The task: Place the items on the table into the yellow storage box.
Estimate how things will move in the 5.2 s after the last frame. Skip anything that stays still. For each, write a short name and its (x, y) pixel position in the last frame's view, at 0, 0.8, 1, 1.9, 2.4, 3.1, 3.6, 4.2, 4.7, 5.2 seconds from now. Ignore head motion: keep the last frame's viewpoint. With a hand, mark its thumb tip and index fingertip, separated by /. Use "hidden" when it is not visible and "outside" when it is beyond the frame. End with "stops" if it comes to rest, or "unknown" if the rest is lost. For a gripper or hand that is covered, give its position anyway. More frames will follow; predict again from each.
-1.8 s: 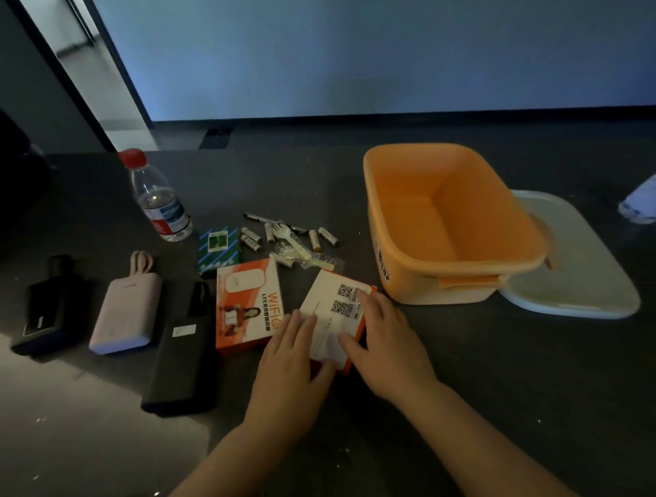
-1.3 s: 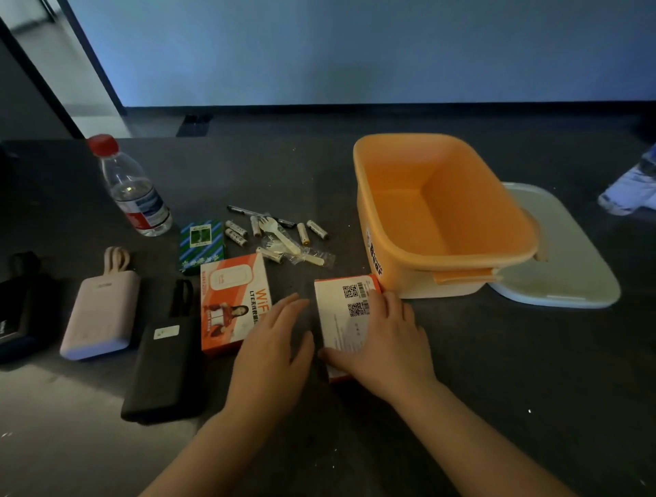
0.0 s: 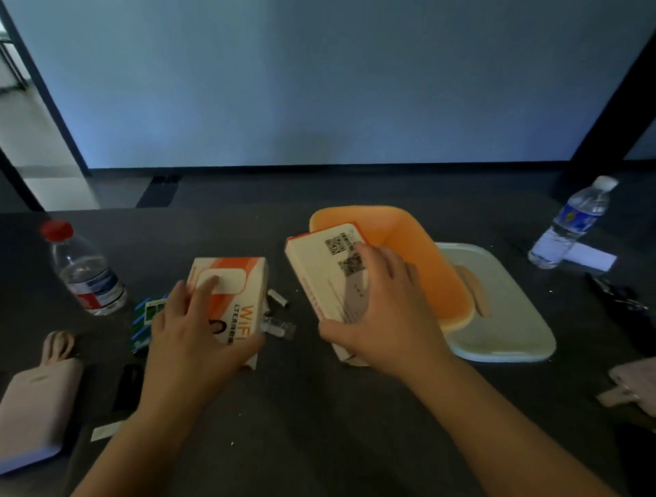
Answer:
white and orange box with QR codes: (336, 287) (373, 258) (369, 268) (350, 251) (350, 251) (350, 251) hidden hidden hidden hidden
orange and white WiFi box: (228, 304) (297, 234) (300, 231) (382, 234) (372, 269) (379, 283) (376, 323) stops
black power bank with white sticker: (102, 451) (102, 451) (102, 451) (102, 451) (102, 451) (102, 451) (102, 451) (102, 451) (123, 443) (157, 405)
pink power bank: (36, 412) (36, 412) (36, 412) (36, 412) (36, 412) (36, 412) (36, 412) (36, 412) (41, 403) (75, 423)
left hand: (261, 339)/(221, 275) (328, 262)/(288, 206) (329, 260)/(291, 205) (379, 268)/(327, 214) (349, 280)/(324, 238) (341, 305)/(323, 256) (314, 343)/(290, 296) (26, 455)/outside (78, 404)/(32, 371) (101, 428)/(54, 385)
right hand: (315, 326)/(353, 234) (359, 261)/(384, 233) (353, 272)/(379, 248) (397, 232)/(393, 230) (373, 247)/(379, 253) (358, 293)/(389, 256) (343, 287)/(368, 256) outside/(109, 388) (92, 490)/(144, 384) (137, 443)/(180, 358)

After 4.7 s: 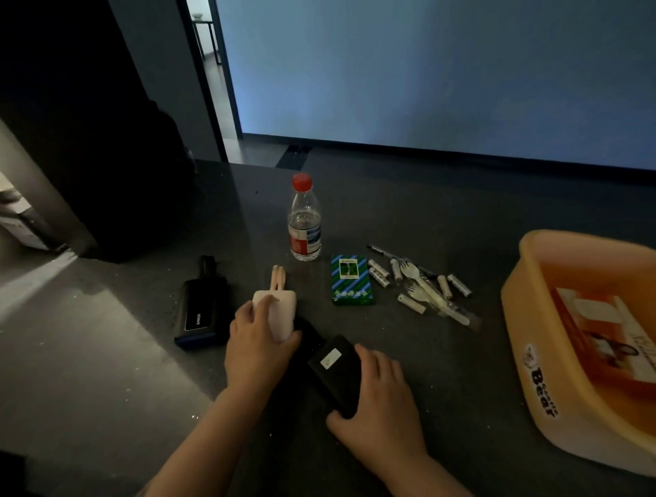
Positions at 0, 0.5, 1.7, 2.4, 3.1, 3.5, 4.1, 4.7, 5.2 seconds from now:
black power bank with white sticker: (343, 377) (395, 356) (624, 327) outside stops
pink power bank: (273, 321) (298, 346) (616, 288) outside outside outside outside outside outside
left hand: (299, 331)/(270, 294) (320, 357)/(288, 310) (638, 319)/(584, 234) outside/(653, 247) outside (613, 330)/(571, 266) (598, 329)/(558, 266) (595, 328)/(560, 266) (599, 330)/(573, 273)
right hand: (321, 405)/(356, 333) (365, 383)/(400, 321) (592, 322)/(638, 300) outside (639, 270)/outside (607, 289)/(652, 269) (604, 304)/(644, 290) (593, 309)/(651, 274) (616, 298)/outside

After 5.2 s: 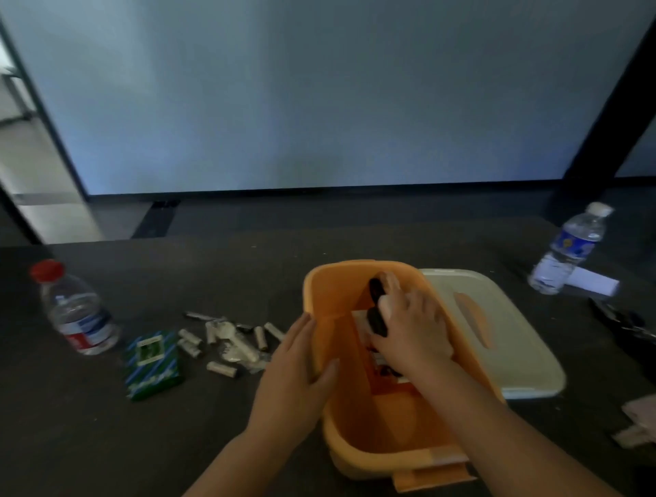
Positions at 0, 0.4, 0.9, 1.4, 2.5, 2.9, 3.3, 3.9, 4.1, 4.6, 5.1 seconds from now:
pink power bank: (402, 323) (427, 341) stops
glossy black power bank with loop: hidden outside outside outside (250, 351) (301, 324) (337, 314) (333, 311) (338, 312) (354, 334) (353, 358)
green and blue striped box: (153, 363) (153, 363) (153, 363) (135, 356) (363, 314) (400, 309) (418, 309) stops
left hand: (341, 355)/(319, 307) (234, 403)/(224, 369) outside outside (278, 379)/(242, 295) (328, 352)/(297, 272) (359, 341)/(330, 268) (337, 338)/(315, 306) (345, 345)/(323, 308) (336, 388)/(311, 321) (332, 386)/(306, 321)
right hand: (366, 316)/(395, 276) (207, 366)/(210, 321) (30, 462)/(43, 422) (107, 388)/(154, 332) (339, 348)/(369, 291) (382, 323)/(414, 289) (331, 297)/(344, 281) (306, 303)/(330, 272) (310, 307)/(345, 268) (321, 334)/(355, 288) (331, 339)/(350, 318)

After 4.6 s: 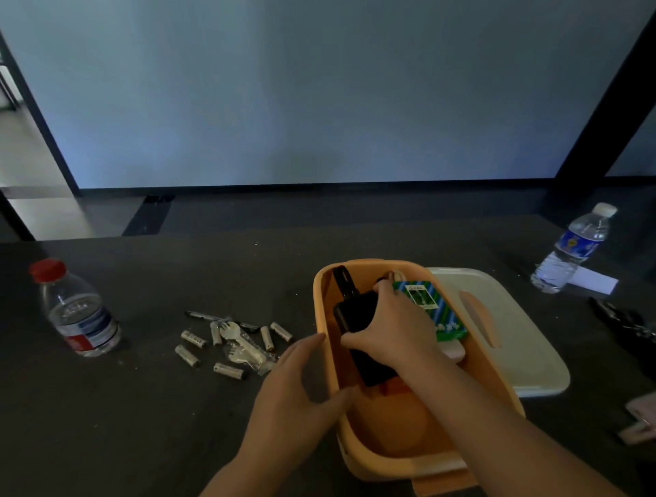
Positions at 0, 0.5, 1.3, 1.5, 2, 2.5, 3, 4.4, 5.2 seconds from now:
glossy black power bank with loop: (369, 336) (367, 360) (359, 358) (354, 364) (358, 368) stops
pair of white batteries: (190, 347) (190, 347) (190, 347) (190, 347) (190, 347) (190, 347) (193, 348) (167, 420) (162, 441)
pair of white batteries: hidden hidden hidden hidden hidden hidden hidden (203, 405) (191, 440)
left hand: (359, 392)/(331, 324) (354, 390)/(325, 324) (353, 395)/(326, 328) (354, 393)/(327, 328) (347, 389)/(332, 347) (202, 417)/(198, 389) (210, 354)/(194, 318) (182, 429)/(185, 398) (171, 460)/(179, 402)
right hand: (338, 336)/(371, 290) (346, 340)/(364, 319) (366, 390)/(354, 320) (371, 377)/(354, 337) (358, 361)/(350, 328) (206, 382)/(197, 356) (217, 371)/(216, 345) (191, 408)/(186, 396) (187, 473)/(183, 406)

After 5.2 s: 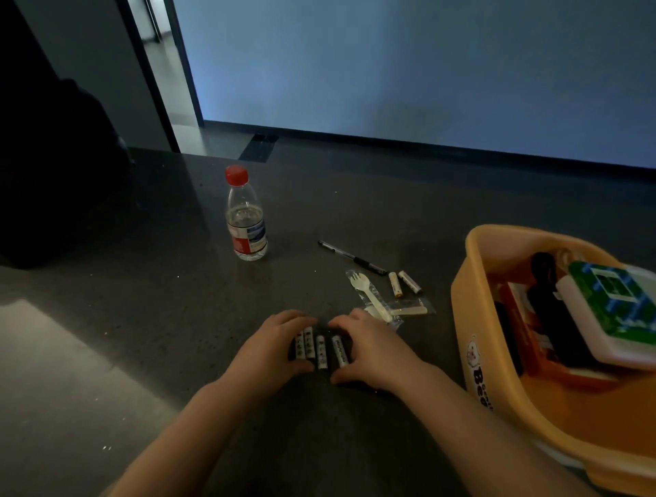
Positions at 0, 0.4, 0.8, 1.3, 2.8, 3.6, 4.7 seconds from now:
pair of white batteries: (304, 344) (303, 349) (300, 350) (381, 309) (506, 276) hidden hidden
pair of white batteries: (331, 351) (329, 351) (327, 355) (441, 330) hidden hidden hidden
left hand: (312, 362)/(320, 317) (314, 363)/(320, 326) (311, 366)/(316, 328) (390, 340)/(389, 290) (517, 302)/(518, 255) (496, 287)/(493, 284) (325, 317)/(325, 297)
right hand: (328, 377)/(324, 321) (316, 376)/(313, 331) (320, 376)/(314, 335) (417, 361)/(432, 302) (508, 289)/(506, 252) (552, 288)/(554, 255) (370, 316)/(376, 289)

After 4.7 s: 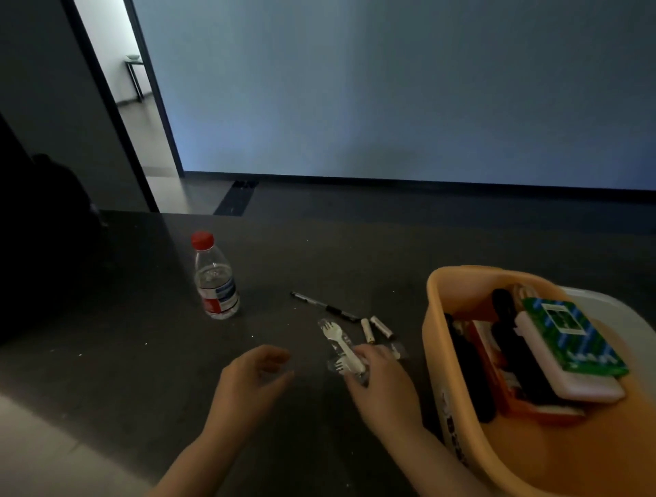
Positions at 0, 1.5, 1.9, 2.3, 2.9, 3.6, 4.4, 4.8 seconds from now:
wrapped white plastic fork: (344, 346) (320, 413) (315, 404) (297, 416) (404, 326) (426, 323) (466, 342) (472, 371)
wrapped white plastic fork: (354, 365) (359, 408) (362, 412) (361, 425) (511, 336) (457, 357) stops
left hand: (294, 376)/(293, 355) (334, 412)/(312, 379) (322, 417)/(315, 403) (296, 435)/(292, 430) (422, 352)/(418, 342) (445, 345)/(440, 336) (423, 349)/(420, 333) (361, 363)/(358, 349)
right hand: (341, 369)/(345, 340) (350, 429)/(364, 417) (355, 436)/(369, 423) (354, 447)/(369, 443) (504, 361)/(525, 361) (469, 331)/(475, 348) (482, 328)/(480, 337) (449, 306)/(453, 291)

